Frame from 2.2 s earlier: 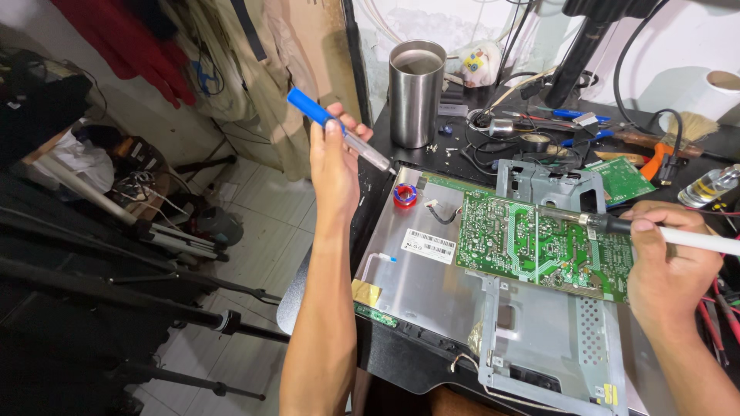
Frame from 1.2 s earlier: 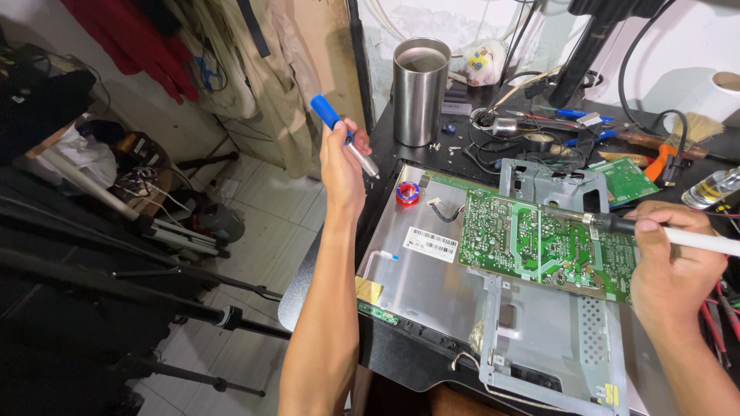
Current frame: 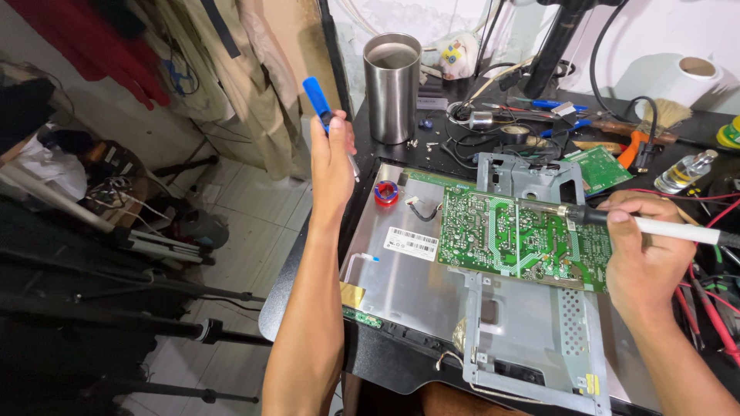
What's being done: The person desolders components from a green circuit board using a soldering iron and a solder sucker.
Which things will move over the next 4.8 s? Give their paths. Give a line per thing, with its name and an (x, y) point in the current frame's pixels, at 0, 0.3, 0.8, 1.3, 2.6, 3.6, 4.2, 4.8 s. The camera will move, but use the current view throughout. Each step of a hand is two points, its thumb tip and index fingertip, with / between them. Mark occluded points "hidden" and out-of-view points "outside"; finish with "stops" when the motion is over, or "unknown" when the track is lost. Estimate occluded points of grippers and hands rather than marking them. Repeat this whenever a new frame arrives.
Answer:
blue and silver solder sucker: (331, 129) (330, 129) (315, 135) (309, 138) (351, 140) (336, 127) (338, 125) (321, 142)
left hand: (335, 120)/(346, 119) (333, 118)/(346, 122) (309, 122)/(324, 130) (293, 128)/(307, 134) (371, 126)/(365, 144) (345, 126)/(348, 117) (334, 124)/(354, 134) (293, 124)/(325, 136)

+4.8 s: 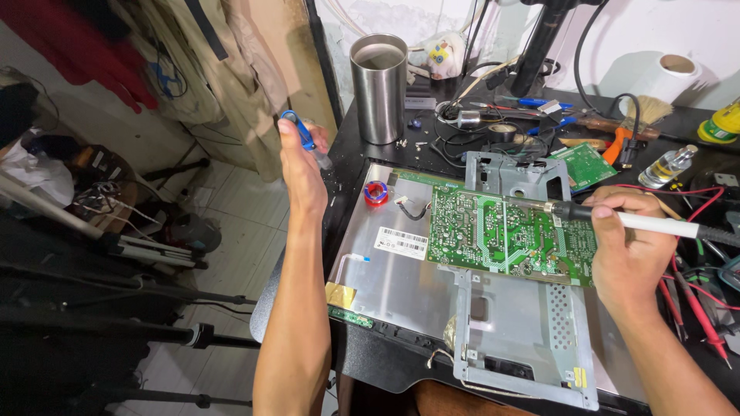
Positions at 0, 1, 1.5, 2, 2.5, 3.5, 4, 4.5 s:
blue and silver solder sucker: (308, 142) (296, 140) (301, 133) (292, 140) (291, 139) (291, 141) (300, 138) (296, 144)
left hand: (279, 125)/(312, 137) (282, 128)/(297, 133) (296, 121)/(306, 111) (277, 128)/(296, 134) (278, 124)/(296, 130) (277, 127)/(295, 133) (304, 121)/(307, 115) (275, 127)/(300, 136)

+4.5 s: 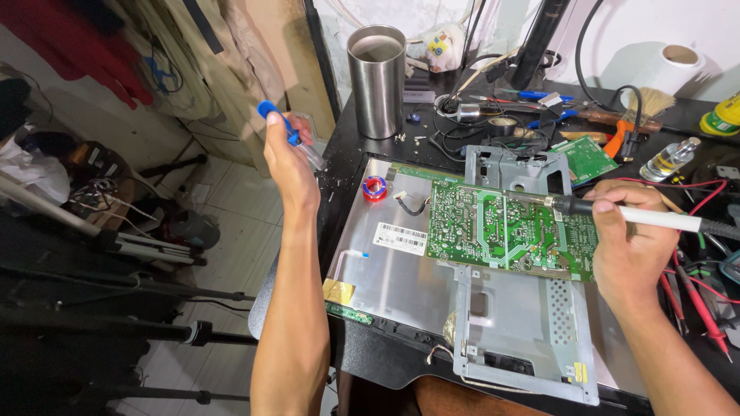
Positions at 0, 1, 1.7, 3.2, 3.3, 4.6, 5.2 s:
blue and silver solder sucker: (294, 138) (295, 136) (294, 136) (271, 140) (276, 138) (270, 141) (295, 127)
left hand: (272, 120)/(297, 130) (282, 117)/(300, 128) (283, 120)/(299, 123) (246, 126)/(265, 129) (246, 125)/(269, 127) (265, 129)/(276, 133) (284, 111)/(304, 116)

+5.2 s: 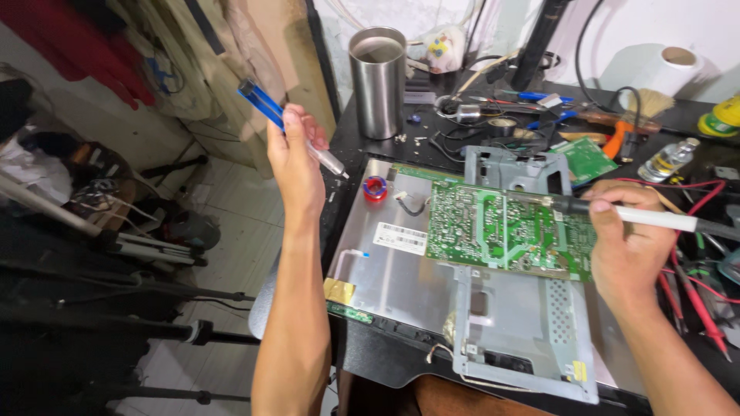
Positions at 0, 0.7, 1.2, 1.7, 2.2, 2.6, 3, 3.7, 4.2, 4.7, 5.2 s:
blue and silver solder sucker: (294, 129) (414, 127) (404, 132) (419, 134) (441, 155) (449, 170) (451, 175) (456, 176) (469, 169) (378, 131) (307, 133)
left hand: (283, 113)/(303, 118) (355, 98)/(407, 139) (392, 116)/(400, 128) (409, 119)/(417, 107) (447, 154)/(444, 141) (463, 173)/(456, 159) (466, 179)/(459, 165) (475, 183)/(467, 170) (486, 176)/(482, 171) (368, 122)/(379, 102) (272, 106)/(303, 118)
right hand: (595, 201)/(604, 208) (593, 203)/(600, 204) (587, 203)/(594, 204) (585, 204)/(592, 203) (583, 203)/(590, 204) (582, 204)/(590, 204) (583, 204)/(590, 205) (582, 204)/(589, 205) (580, 205)/(587, 207) (594, 202)/(601, 205) (598, 199)/(604, 205)

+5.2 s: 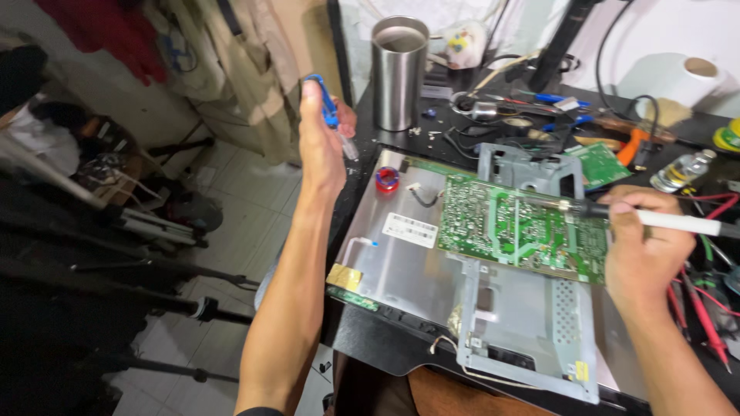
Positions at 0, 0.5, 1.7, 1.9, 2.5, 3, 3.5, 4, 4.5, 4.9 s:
blue and silver solder sucker: (333, 119) (324, 122) (296, 118) (294, 122) (300, 118) (297, 121) (341, 98) (467, 122) (466, 136) (471, 138)
left hand: (303, 89)/(330, 104) (318, 110)/(333, 123) (288, 105)/(308, 120) (291, 111)/(305, 118) (277, 106)/(305, 113) (280, 109)/(303, 117) (344, 95)/(350, 79) (473, 122)/(478, 105) (468, 132)/(470, 123) (475, 138)/(479, 125)
right hand: (617, 203)/(622, 211) (625, 203)/(629, 209) (624, 203)/(630, 210) (624, 203)/(630, 210) (625, 203)/(631, 210) (626, 203)/(631, 212) (622, 208)/(627, 213) (608, 210)/(616, 211) (601, 211)/(614, 210) (598, 209)/(612, 211)

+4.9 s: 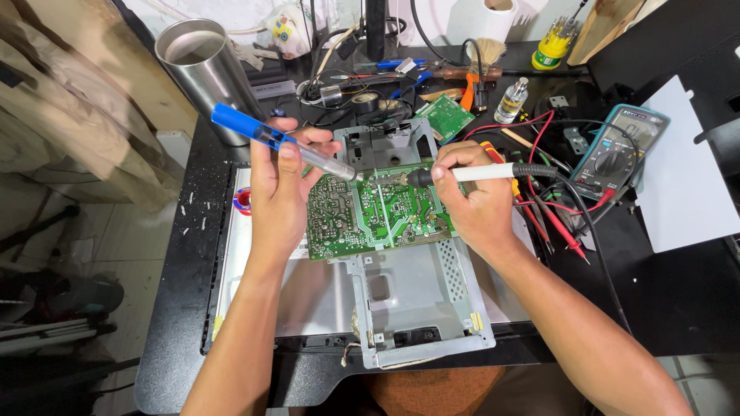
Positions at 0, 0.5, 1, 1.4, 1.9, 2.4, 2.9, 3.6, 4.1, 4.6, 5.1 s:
blue and silver solder sucker: (286, 143) (287, 143) (285, 144) (282, 144) (288, 144) (293, 144) (302, 141) (167, 152) (108, 177) (179, 157) (261, 161)
white-handled soldering iron: (444, 176) (441, 177) (437, 184) (438, 184) (437, 186) (436, 186) (435, 186) (484, 156) (485, 159) (469, 167) (468, 170)
left hand: (286, 144)/(292, 126) (287, 144)/(296, 123) (283, 143)/(295, 126) (276, 145)/(288, 126) (286, 144)/(296, 130) (294, 146)/(303, 133) (307, 143)/(317, 138) (76, 156)/(173, 154) (89, 168)/(117, 168) (162, 150)/(172, 138) (285, 163)/(282, 157)
right hand: (434, 170)/(445, 167) (432, 174)/(441, 170) (425, 179)/(437, 175) (429, 180)/(441, 173) (427, 181)/(437, 176) (426, 182)/(437, 177) (425, 181)/(437, 176) (477, 150)/(478, 148) (479, 155)/(485, 151) (464, 157)/(469, 160) (462, 160)/(467, 162)

